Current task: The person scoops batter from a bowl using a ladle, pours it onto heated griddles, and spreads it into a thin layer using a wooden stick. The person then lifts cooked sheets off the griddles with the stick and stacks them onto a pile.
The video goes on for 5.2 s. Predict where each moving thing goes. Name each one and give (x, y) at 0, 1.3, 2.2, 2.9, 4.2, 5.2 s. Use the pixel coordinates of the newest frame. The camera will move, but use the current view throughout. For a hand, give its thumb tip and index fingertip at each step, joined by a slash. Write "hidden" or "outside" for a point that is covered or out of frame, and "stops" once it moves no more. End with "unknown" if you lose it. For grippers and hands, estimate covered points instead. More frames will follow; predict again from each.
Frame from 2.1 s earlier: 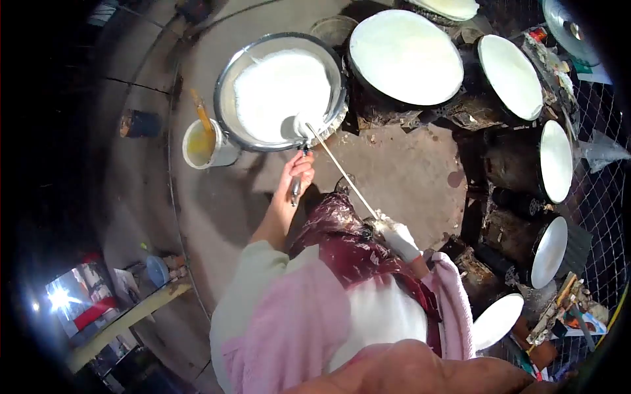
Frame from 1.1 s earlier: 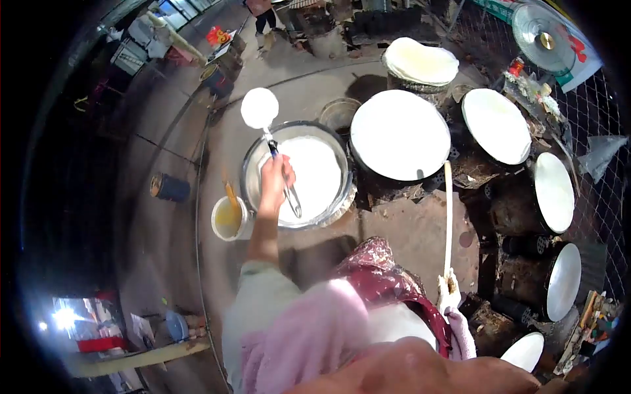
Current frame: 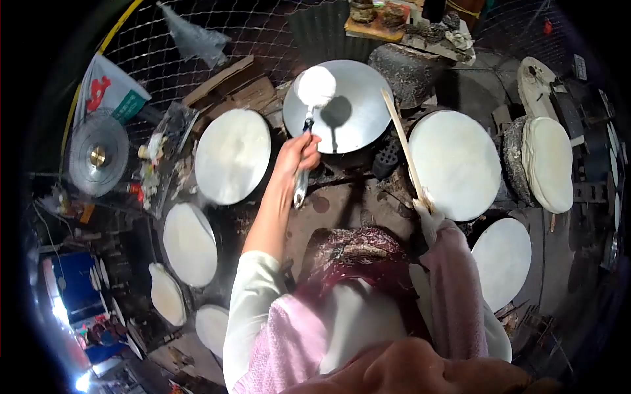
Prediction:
metal ladle: (309, 125) (248, 133) (252, 150) (256, 159) (289, 161) (215, 195)
long wooden stick: (406, 153) (367, 88) (355, 84) (353, 88) (342, 125) (299, 131)
left hand: (307, 132)/(318, 141) (255, 152)/(257, 153) (262, 165)/(261, 168) (264, 175)/(263, 177) (280, 181)/(279, 176) (221, 212)/(223, 208)
right hand: (418, 204)/(424, 194) (378, 122)/(386, 118) (381, 109)/(382, 107) (381, 101)/(379, 96) (390, 132)/(386, 126) (306, 157)/(312, 165)

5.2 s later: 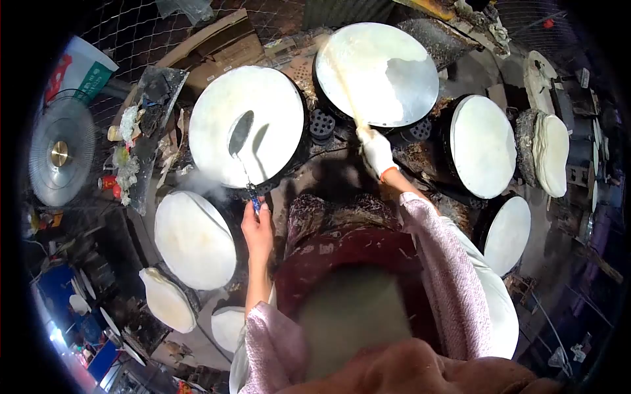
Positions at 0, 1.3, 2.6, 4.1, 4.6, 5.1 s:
metal ladle: (248, 182) (322, 170) (373, 100) (349, 148) (252, 319) (271, 374)
long wooden stick: (349, 98) (399, 99) (424, 89) (428, 97) (329, 143) (199, 181)
left hand: (263, 205)/(262, 199) (343, 195)/(339, 193) (382, 116)/(381, 120) (343, 161)/(362, 163) (259, 330)/(269, 321) (288, 373)/(282, 380)
right hand: (361, 131)/(363, 139) (430, 138)/(430, 129) (441, 128)/(436, 124) (436, 123)/(432, 118) (369, 179)/(366, 168) (214, 194)/(219, 188)

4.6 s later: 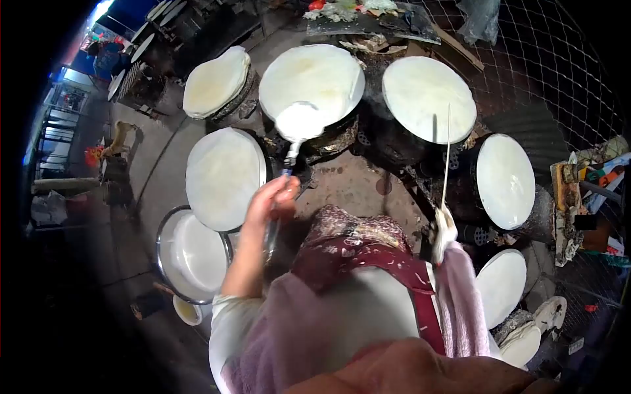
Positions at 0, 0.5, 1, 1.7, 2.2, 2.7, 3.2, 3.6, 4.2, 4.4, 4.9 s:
metal ladle: (290, 163) (192, 227) (191, 284) (174, 307) (171, 299) (166, 286) (168, 286) (172, 292) (173, 284) stops
long wooden stick: (447, 167) (365, 79) (324, 26) (152, 124) (240, 123) (255, 131) (208, 127) (140, 151) (123, 90) (168, 105) (194, 115)
thin round cooked sheet: (312, 84) (312, 84) (302, 83) (187, 140) (179, 105) (179, 105) (179, 105) (179, 105) (179, 105) (179, 105) hidden
thin round cooked sheet: (226, 178) (226, 178) (226, 178) (226, 178) (226, 178) (222, 177) (214, 180) (166, 190) (192, 61) (196, 63) (220, 78)
left hand: (279, 175)/(295, 181) (204, 245)/(192, 242) (195, 301)/(193, 290) (178, 318)/(178, 309) (175, 311)/(174, 304) (168, 297)/(168, 289) (171, 297)/(172, 291) (177, 303)/(177, 296) (177, 294)/(177, 285) (172, 290)/(171, 280) (175, 294)/(176, 285)
right hand: (439, 212)/(442, 206) (359, 96)/(363, 99) (332, 54)/(341, 47) (131, 126)/(129, 112) (241, 147)/(246, 141) (254, 155)/(264, 147) (222, 151)/(222, 138) (152, 176)/(148, 163) (141, 76)/(132, 73) (183, 87)/(175, 87) (206, 107)/(200, 101)

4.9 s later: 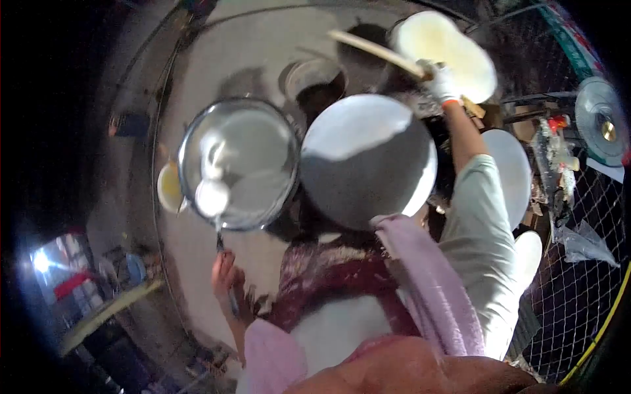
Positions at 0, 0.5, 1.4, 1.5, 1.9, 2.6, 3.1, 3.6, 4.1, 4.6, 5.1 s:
metal ladle: (219, 236) (256, 189) (236, 268) (209, 287) (162, 222) (350, 188) (391, 161) (310, 160) (293, 175) (288, 191) (287, 210)
long wooden stick: (404, 64) (341, 203) (280, 273) (273, 287) (335, 275) (415, 233) (431, 189) (400, 178) (391, 166) (423, 146) (391, 148)
left hand: (215, 257)/(225, 249) (244, 197)/(246, 196) (232, 266)/(235, 271) (205, 284)/(210, 295) (160, 218)/(170, 223) (344, 192)/(351, 202) (391, 178)/(384, 170) (307, 188)/(307, 186) (295, 206)/(300, 203) (296, 214)/(295, 221) (297, 229)/(298, 236)
right hand: (425, 79)/(425, 64) (348, 262)/(362, 250) (307, 325)/(309, 316) (298, 330)/(301, 317) (319, 319)/(332, 307) (395, 278)/(408, 269) (421, 234)/(433, 224) (396, 215)/(399, 205) (407, 219)/(411, 210) (442, 192)/(441, 183) (428, 188)/(424, 181)

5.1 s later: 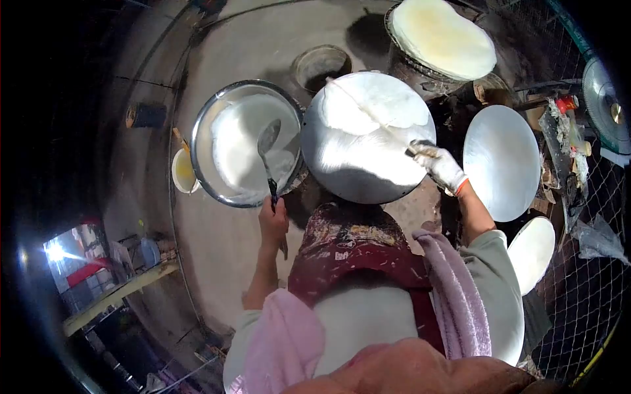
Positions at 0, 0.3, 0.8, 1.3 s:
metal ladle: (270, 179) (269, 187) (270, 184) (296, 171)
long wooden stick: (377, 120) (384, 111) (364, 122) (363, 139)
left hand: (279, 199)/(280, 206) (277, 206)/(277, 212) (279, 200)/(276, 206) (293, 192)/(287, 190)
right hand: (417, 160)/(414, 153) (428, 146)/(424, 136) (417, 143)/(409, 136) (415, 159)/(408, 149)

